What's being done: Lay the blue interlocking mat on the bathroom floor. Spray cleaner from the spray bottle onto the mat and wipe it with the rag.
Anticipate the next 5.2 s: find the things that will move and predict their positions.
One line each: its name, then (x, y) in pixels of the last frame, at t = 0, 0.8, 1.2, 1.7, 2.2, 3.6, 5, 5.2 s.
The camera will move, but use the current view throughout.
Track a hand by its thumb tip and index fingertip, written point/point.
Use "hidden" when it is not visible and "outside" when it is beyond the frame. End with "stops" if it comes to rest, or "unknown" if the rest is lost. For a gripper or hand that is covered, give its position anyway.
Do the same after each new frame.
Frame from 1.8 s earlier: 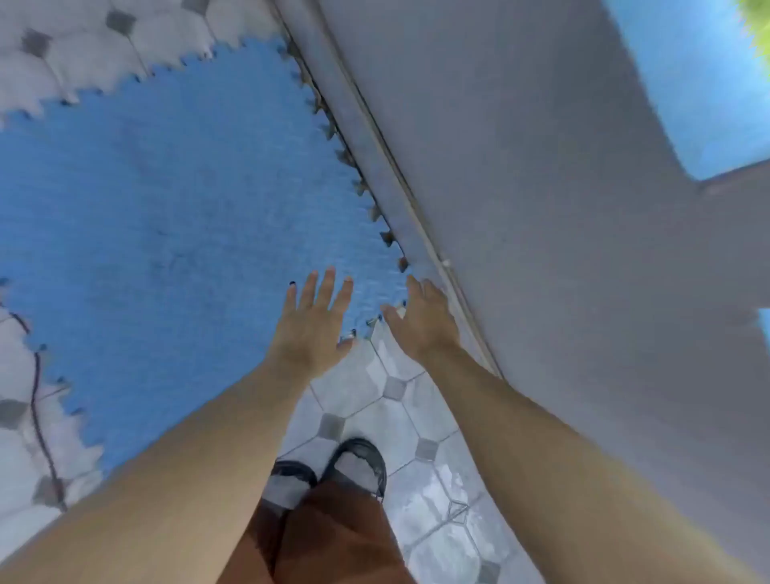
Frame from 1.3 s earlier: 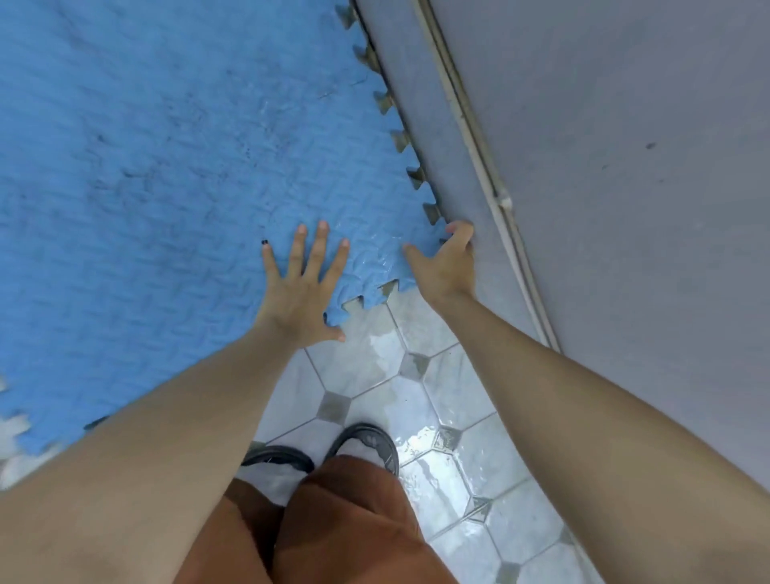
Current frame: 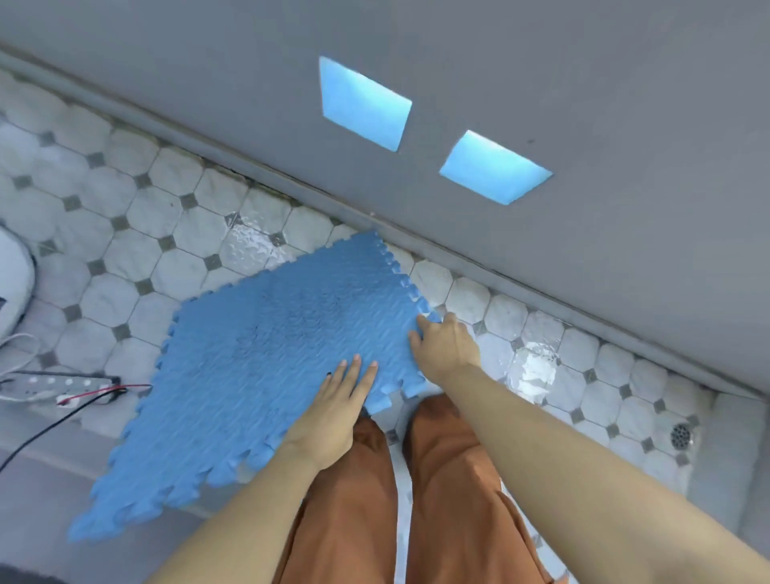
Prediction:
blue interlocking foam mat: (274, 355) (625, 413) (737, 497) (716, 486) (627, 462) (594, 459) stops
left hand: (341, 406)/(369, 354) (668, 518)/(742, 570) (745, 578)/outside (688, 532)/(697, 525) (613, 428)/(634, 420) outside outside outside
right hand: (418, 328)/(424, 330) (723, 577)/outside outside outside (574, 532)/(578, 558) outside outside outside

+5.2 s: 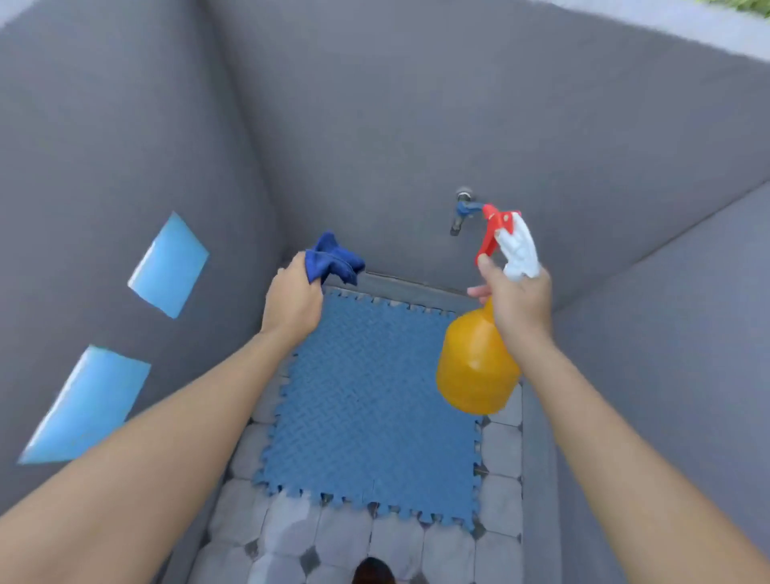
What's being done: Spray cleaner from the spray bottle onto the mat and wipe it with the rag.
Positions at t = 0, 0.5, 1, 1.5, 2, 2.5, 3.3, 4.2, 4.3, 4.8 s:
dark blue rag: (331, 261) (317, 429) (315, 398) (313, 400) (310, 399) (308, 397) (288, 410) (333, 411) stops
yellow spray bottle: (484, 340) (415, 431) (406, 426) (403, 427) (427, 433) (462, 460) (429, 482) (449, 514) (451, 518) (454, 572)
left hand: (311, 273)/(327, 270) (323, 460)/(336, 430) (333, 413)/(326, 383) (327, 418)/(319, 388) (321, 419)/(317, 390) (321, 419)/(316, 390) (294, 433)/(289, 405) (343, 437)/(350, 408) stops
right hand: (482, 257)/(492, 235) (386, 377)/(390, 385) (361, 376)/(373, 386) (356, 380)/(365, 391) (411, 385)/(412, 394) (448, 407)/(449, 416) (365, 468)/(377, 469) (415, 456)/(413, 451) (418, 454)/(414, 454) (446, 491)/(435, 496)

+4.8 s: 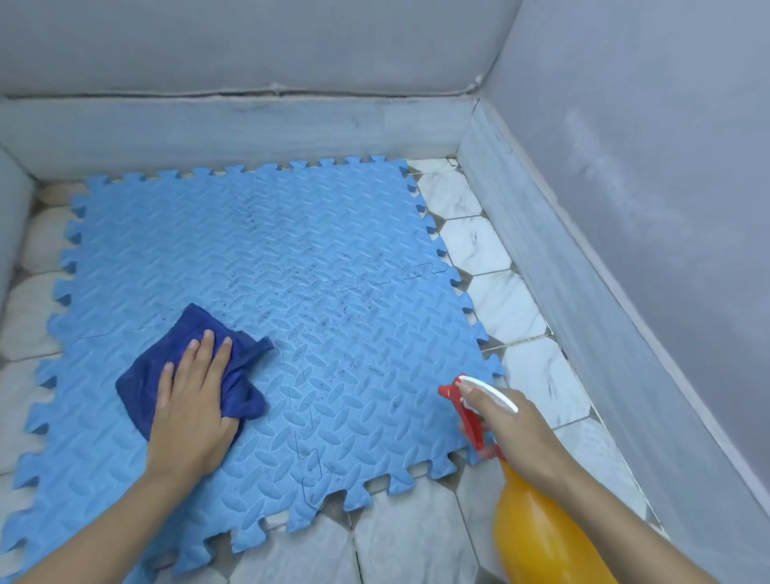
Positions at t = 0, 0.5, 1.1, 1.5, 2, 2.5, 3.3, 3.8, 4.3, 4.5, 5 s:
dark blue rag: (192, 376) (245, 367) (270, 372) (271, 370) (272, 365) (355, 361) (306, 348) (299, 273) (364, 229) (373, 251) (415, 234)
yellow spray bottle: (539, 524) (539, 545) (532, 525) (535, 537) (571, 455) (614, 411) (602, 399) stops
left hand: (233, 395)/(223, 348) (275, 373)/(263, 319) (291, 391)/(291, 331) (297, 394)/(295, 333) (311, 380)/(299, 329) (372, 387)/(384, 330) (347, 383)/(330, 324) (340, 277)/(322, 249) (391, 236)/(391, 213) (400, 270)/(402, 247) (443, 245)/(444, 225)
right hand: (463, 377)/(446, 402) (485, 415)/(471, 453) (522, 369)/(493, 394) (525, 382)/(492, 397) (673, 360)/(645, 359) (737, 393)/outside (400, 300)/(414, 258) (433, 306)/(443, 280) (433, 306)/(443, 282) (434, 307)/(443, 282) (444, 308)/(453, 287)

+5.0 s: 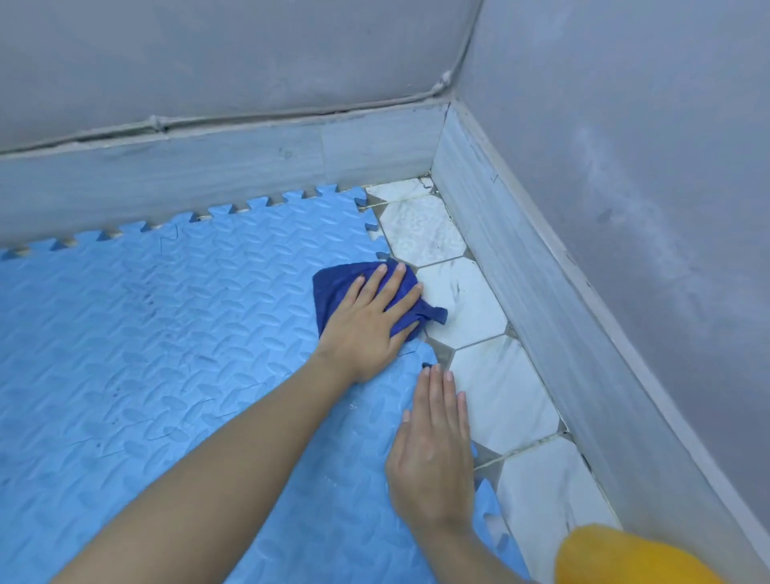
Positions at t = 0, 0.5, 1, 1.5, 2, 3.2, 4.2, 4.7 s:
dark blue rag: (373, 303) (319, 342) (322, 282) (92, 364) outside (122, 283) outside outside
left hand: (410, 321)/(413, 284) (341, 380)/(353, 335) (362, 305)/(366, 270) (180, 372)/(180, 327) (96, 354)/(89, 315) (227, 296)/(231, 260) outside outside
right hand: (414, 416)/(428, 376) (413, 416)/(429, 374) (415, 410)/(431, 370) (411, 409)/(431, 371) (279, 332)/(286, 298) (276, 325)/(289, 291) (323, 402)/(319, 351) (388, 450)/(387, 396)

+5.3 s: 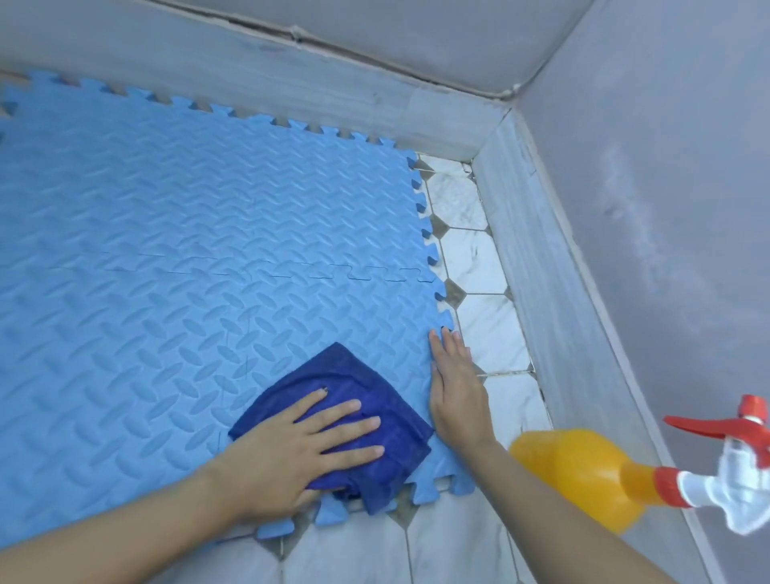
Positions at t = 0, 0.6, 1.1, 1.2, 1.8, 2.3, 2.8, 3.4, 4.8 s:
dark blue rag: (337, 424) (322, 416) (208, 243) (122, 246) (109, 271) hidden hidden hidden hidden
left hand: (338, 469)/(371, 441) (336, 493)/(359, 444) (234, 272)/(240, 235) (167, 274)/(161, 230) (213, 318)/(198, 266) outside outside outside (187, 13)/outside
right hand: (439, 365)/(433, 331) (456, 333)/(437, 328) (458, 346)/(447, 318) (452, 343)/(442, 310) (275, 303)/(280, 252) unknown

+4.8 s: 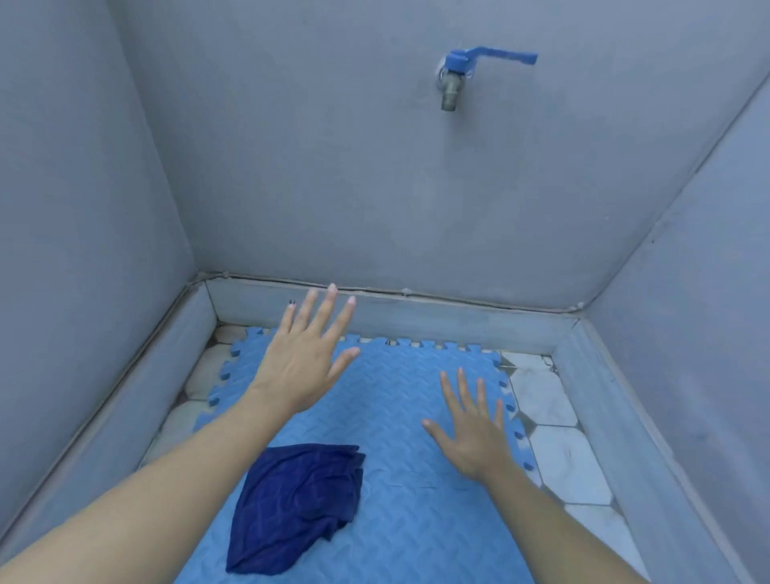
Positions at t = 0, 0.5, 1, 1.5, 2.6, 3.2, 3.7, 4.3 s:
dark blue rag: (295, 503) (361, 431) (275, 357) (440, 364) (305, 533) (248, 580) (411, 452) (504, 450)
left hand: (359, 345)/(348, 300) (396, 462)/(395, 431) (295, 360)/(283, 343) (460, 385)/(467, 366) outside/(327, 550) outside (416, 474)/(426, 444) (512, 477)/(526, 456)
right hand: (425, 414)/(445, 369) (446, 458)/(460, 430) (448, 459)/(461, 432) (450, 462)/(460, 432) (449, 458)/(462, 431) (513, 555)/(520, 513) (531, 581)/(537, 537) outside/(552, 543)

